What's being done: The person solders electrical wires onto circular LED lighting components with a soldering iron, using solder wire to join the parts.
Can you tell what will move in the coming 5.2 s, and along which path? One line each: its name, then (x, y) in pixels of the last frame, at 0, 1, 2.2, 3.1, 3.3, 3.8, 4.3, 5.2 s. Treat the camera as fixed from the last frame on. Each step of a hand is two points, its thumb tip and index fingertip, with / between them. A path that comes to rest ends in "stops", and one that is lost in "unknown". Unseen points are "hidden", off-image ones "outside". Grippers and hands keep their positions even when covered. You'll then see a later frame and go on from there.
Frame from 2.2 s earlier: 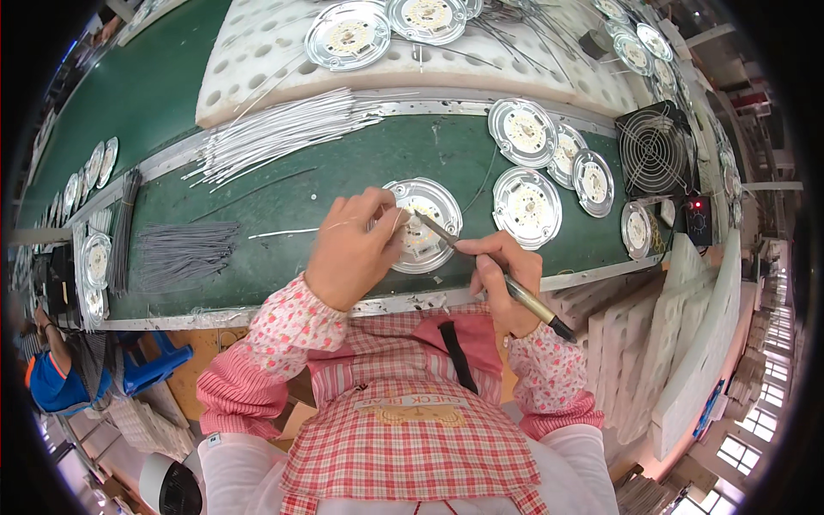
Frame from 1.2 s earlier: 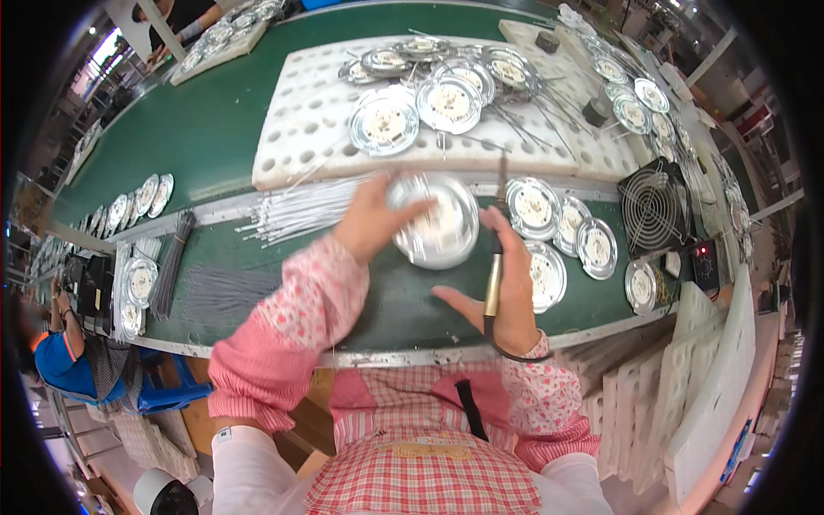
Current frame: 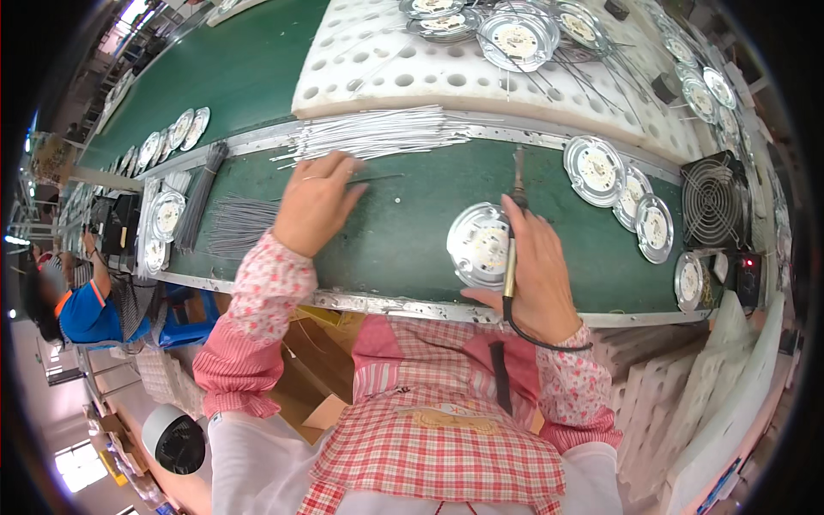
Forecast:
soldering iron: (514, 234) (549, 245) (521, 241) (555, 295) (552, 296) (552, 293) (516, 245) (524, 287)
thin solder wire: (309, 179) (408, 204) (394, 210) (408, 230) (410, 228) (405, 260) (413, 226) (382, 226)
round silver LED plate: (484, 246) (519, 244) (478, 242) (485, 243) (485, 243) (485, 243) (483, 244) (451, 218)
gray electrical wire: (354, 180) (464, 234) hidden (357, 258) stops
left hand: (359, 180)/(357, 171) (496, 238)/(496, 231) (461, 225)/(441, 208) (466, 253)/(452, 258) (467, 251)/(452, 256) (446, 264)/(475, 237) (438, 245)/(478, 225) (439, 241)/(429, 248)
right hand: (479, 285)/(514, 197) (540, 284)/(540, 199) (470, 282)/(520, 218) (542, 280)/(531, 271) (533, 281)/(522, 272) (547, 280)/(533, 273) (464, 287)/(516, 212) (511, 275)/(512, 256)

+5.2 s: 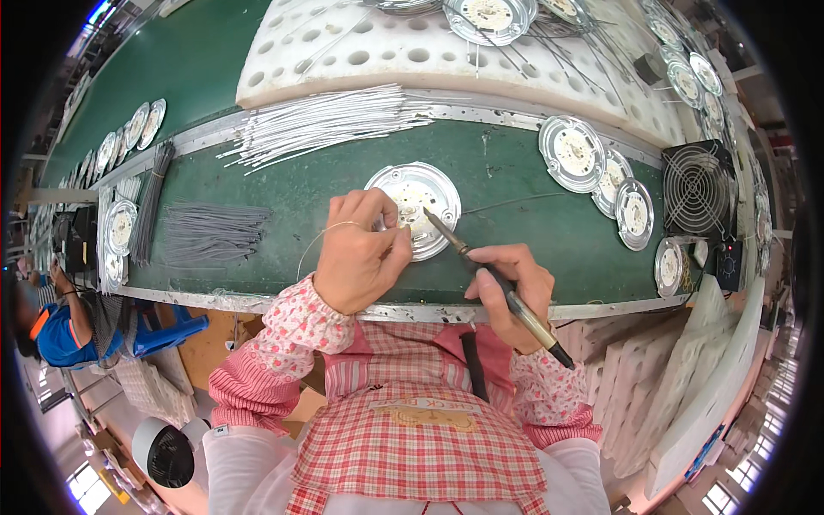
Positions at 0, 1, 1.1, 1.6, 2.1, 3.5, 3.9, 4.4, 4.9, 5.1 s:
soldering iron: (497, 285) (494, 273) (495, 273) (469, 218) (515, 224) (496, 245) (486, 231) (523, 298) (524, 294) (522, 292)
thin solder wire: (337, 224) (331, 208) (332, 205) (354, 173) (339, 138) (355, 234) (360, 195) (369, 228) (375, 221) (360, 247)
round silver LED plate: (413, 211) (413, 211) (413, 211) (441, 241) (479, 236) (449, 256) (444, 236) (449, 241) stops
gray electrical wire: (509, 202) (509, 202) (509, 202) (521, 206) (486, 160) (488, 171) (527, 176) (518, 191) stops
white electrical wire: hidden hidden hidden hidden (300, 161) (327, 262) (323, 237) (331, 238) stops
left hand: (402, 237)/(391, 245) (402, 219)/(399, 213) (401, 217)/(399, 206) (401, 191)/(395, 182) (382, 148)/(383, 134) (428, 250)/(430, 241) (443, 219)/(417, 188) (424, 253)/(423, 248) (431, 246)/(433, 239) (413, 255)/(439, 232)
right hand: (482, 272)/(482, 252) (479, 264)/(468, 251) (477, 265)/(466, 251) (434, 289)/(456, 195) (449, 282)/(509, 184) (404, 312)/(493, 201) (428, 274)/(486, 198) (509, 292)/(502, 277) (516, 284)/(497, 275) (520, 280)/(498, 269)

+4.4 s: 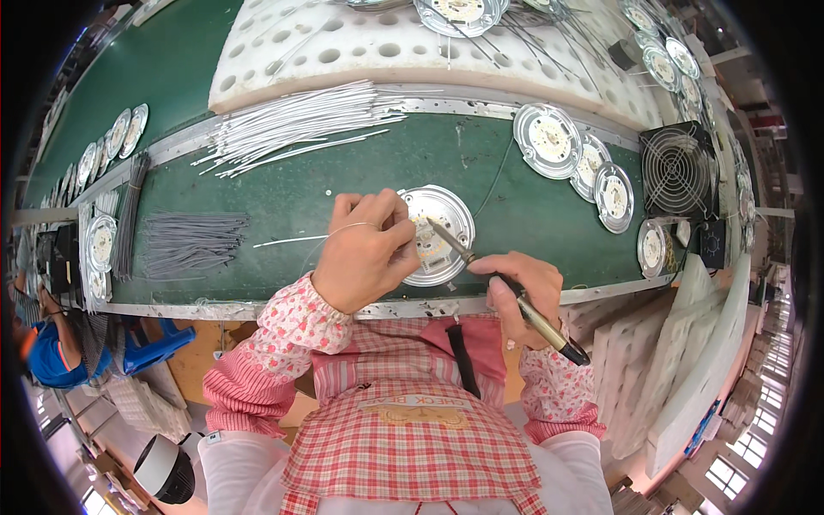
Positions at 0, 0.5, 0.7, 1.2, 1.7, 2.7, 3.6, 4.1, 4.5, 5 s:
soldering iron: (507, 287) (508, 283) (506, 281) (472, 233) (532, 176) (511, 222) (503, 217) (497, 213) (494, 204) (462, 211)
thin solder wire: (348, 225) (353, 219) (339, 246) (347, 251) hidden (261, 255) (339, 221) (331, 205) (323, 214) (336, 213)
round silver LED plate: (429, 234) (429, 234) (429, 234) (425, 232) (422, 75) outside stops
round silver LED plate: (547, 139) (547, 139) (547, 139) (547, 139) (547, 139) (464, 202) (495, 218) (472, 218) (449, 239) (425, 230)
gray electrical wire: hidden hidden hidden hidden hidden hidden (380, 252) (403, 218) (388, 243) (304, 245)
left hand: (404, 248)/(403, 242) (411, 241)/(413, 233) (394, 250)/(419, 226) (392, 258)/(422, 222) (410, 62)/(390, 40) (305, 265)/(297, 263) (451, 214)/(446, 205) (436, 218)/(435, 208) (427, 234)/(429, 228) (433, 232)/(411, 215)
right hand: (493, 282)/(484, 267) (499, 273)/(480, 265) (503, 269)/(480, 260) (431, 270)/(462, 205) (456, 222)/(536, 141) (478, 240)/(498, 227) (520, 230)/(504, 178) (505, 258)/(474, 171) (415, 306)/(471, 201) (401, 273)/(449, 197)

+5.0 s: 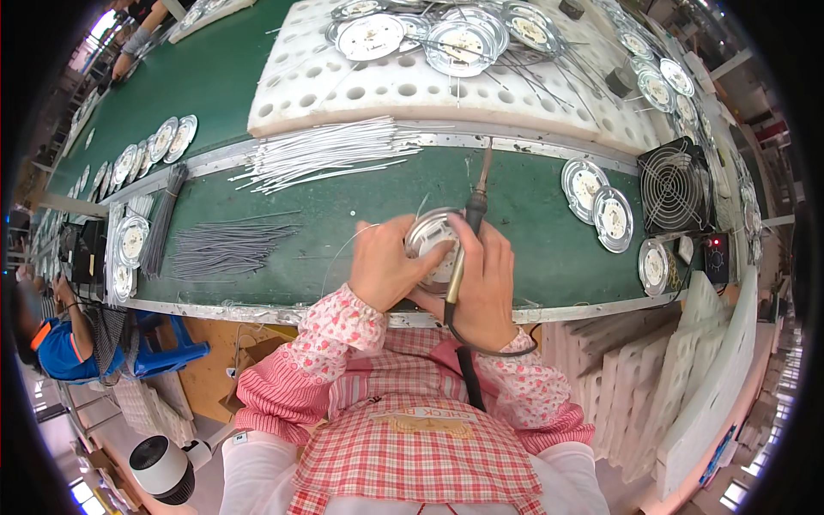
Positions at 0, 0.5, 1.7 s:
soldering iron: (469, 232) (520, 290) (507, 245)
thin solder wire: (358, 233) (361, 257) (365, 277)
gray electrical wire: (328, 257) (328, 274) (328, 274)
left hand: (443, 252)/(425, 238) (423, 260)/(415, 262) (410, 277)/(438, 245)
right hand: (414, 288)/(456, 218) (519, 281)/(502, 262) (495, 272)/(490, 238)

